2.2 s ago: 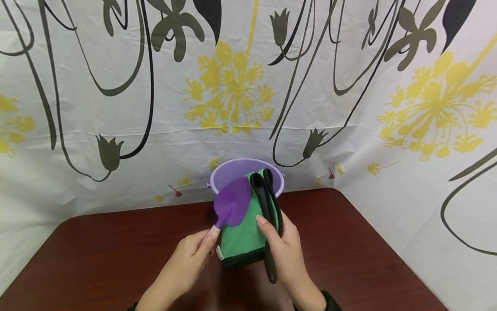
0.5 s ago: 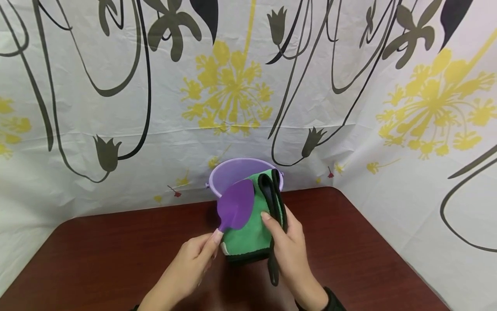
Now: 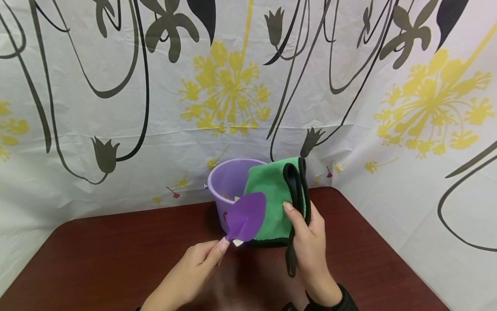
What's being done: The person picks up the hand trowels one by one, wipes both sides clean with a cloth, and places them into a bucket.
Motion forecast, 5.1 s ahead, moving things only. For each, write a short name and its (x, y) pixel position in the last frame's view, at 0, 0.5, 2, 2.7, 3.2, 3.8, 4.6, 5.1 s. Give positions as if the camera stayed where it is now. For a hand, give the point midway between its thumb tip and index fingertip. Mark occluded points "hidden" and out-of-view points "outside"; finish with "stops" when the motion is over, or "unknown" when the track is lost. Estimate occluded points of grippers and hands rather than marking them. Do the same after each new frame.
purple trowel with pink handle: (240, 225) (241, 227) (246, 237) stops
green cloth with black trim: (276, 200) (274, 199) (235, 210) (227, 218) (227, 217) (232, 213) (251, 201) (252, 201)
left hand: (222, 258) (224, 260) (227, 268) (227, 269) (225, 267) (225, 266) stops
right hand: (288, 197) (287, 205) (271, 208) (268, 203) (269, 201) (273, 196) (270, 204) (273, 202)

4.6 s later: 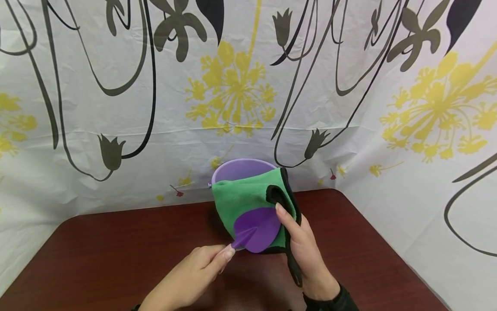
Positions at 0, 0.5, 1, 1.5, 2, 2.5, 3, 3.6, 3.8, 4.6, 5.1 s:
purple trowel with pink handle: (249, 234) (250, 235) (255, 241) (256, 242) (256, 243) (256, 242) (253, 242) (250, 243) (247, 245) hidden hidden
green cloth with black trim: (256, 201) (257, 201) (264, 203) (275, 201) (269, 203) (269, 202) (257, 202) (258, 213) (257, 215) (239, 225) (240, 224)
right hand: (275, 204) (278, 202) (289, 200) (302, 193) (296, 194) (296, 195) (276, 211) (261, 218) (255, 220) (231, 237) (235, 236)

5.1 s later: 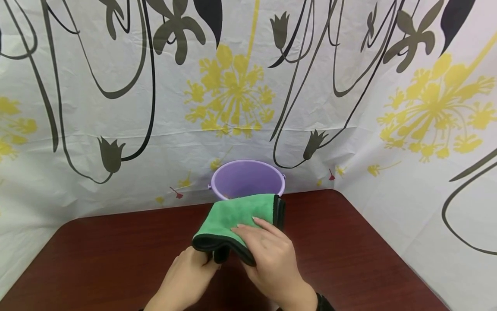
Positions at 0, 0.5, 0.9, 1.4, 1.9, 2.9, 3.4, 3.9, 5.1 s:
purple trowel with pink handle: hidden hidden hidden hidden hidden (236, 230) (216, 249) (277, 216) (214, 250)
green cloth with black trim: (239, 224) (240, 222) (239, 223) (243, 221) (247, 219) (264, 209) (255, 213) (234, 233) (250, 218)
right hand: (235, 236) (237, 240) (235, 245) (243, 237) (250, 233) (277, 213) (257, 223) (232, 243) (261, 227)

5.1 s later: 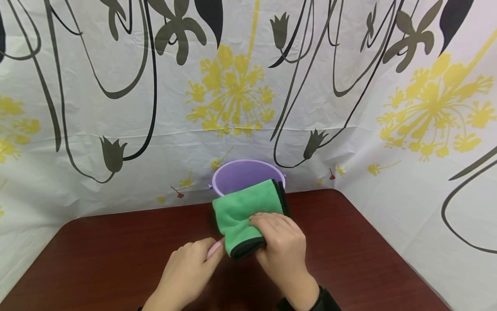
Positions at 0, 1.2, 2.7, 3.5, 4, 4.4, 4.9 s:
green cloth with black trim: (250, 216) (245, 222) (242, 225) (260, 209) (258, 210) (242, 222) (234, 232)
right hand: (261, 225) (250, 237) (244, 235) (267, 218) (264, 222) (243, 235) (233, 244)

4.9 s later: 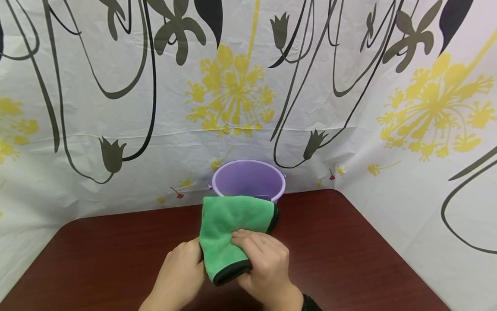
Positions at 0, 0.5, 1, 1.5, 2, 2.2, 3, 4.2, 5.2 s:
purple trowel with pink handle: (207, 252) (207, 253) (214, 248) (221, 243) (233, 230) (235, 225) (234, 218) (207, 208) (232, 195)
green cloth with black trim: (235, 232) (243, 227) (252, 220) (260, 213) (266, 208) (271, 204) (303, 195) (325, 189) (326, 190)
left hand: (213, 259) (212, 257) (218, 255) (223, 257) (223, 257) (220, 255) (213, 250) (189, 239) (216, 214)
right hand: (234, 245) (242, 237) (250, 229) (260, 222) (274, 216) (288, 211) (325, 200) (345, 194) (345, 184)

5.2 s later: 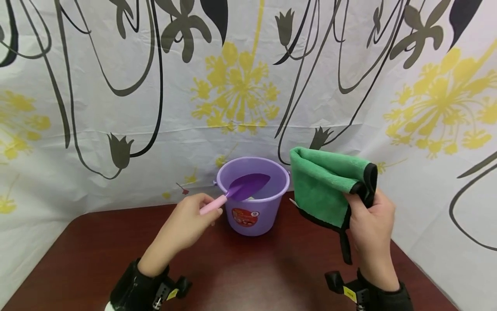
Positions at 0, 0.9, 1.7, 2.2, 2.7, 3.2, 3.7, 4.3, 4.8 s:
purple trowel with pink handle: (237, 191) (243, 183) (242, 189) (247, 189) (252, 192) stops
green cloth with black trim: (330, 187) (327, 186) (321, 188) (321, 188) (321, 187) (317, 188) (313, 189) (307, 191) (306, 191)
left hand: (221, 209) (231, 191) (234, 187) (240, 182) (246, 187) (247, 190) stops
right hand: (350, 181) (346, 185) (342, 184) (342, 183) (343, 183) (340, 183) (334, 186) (330, 187) (329, 188)

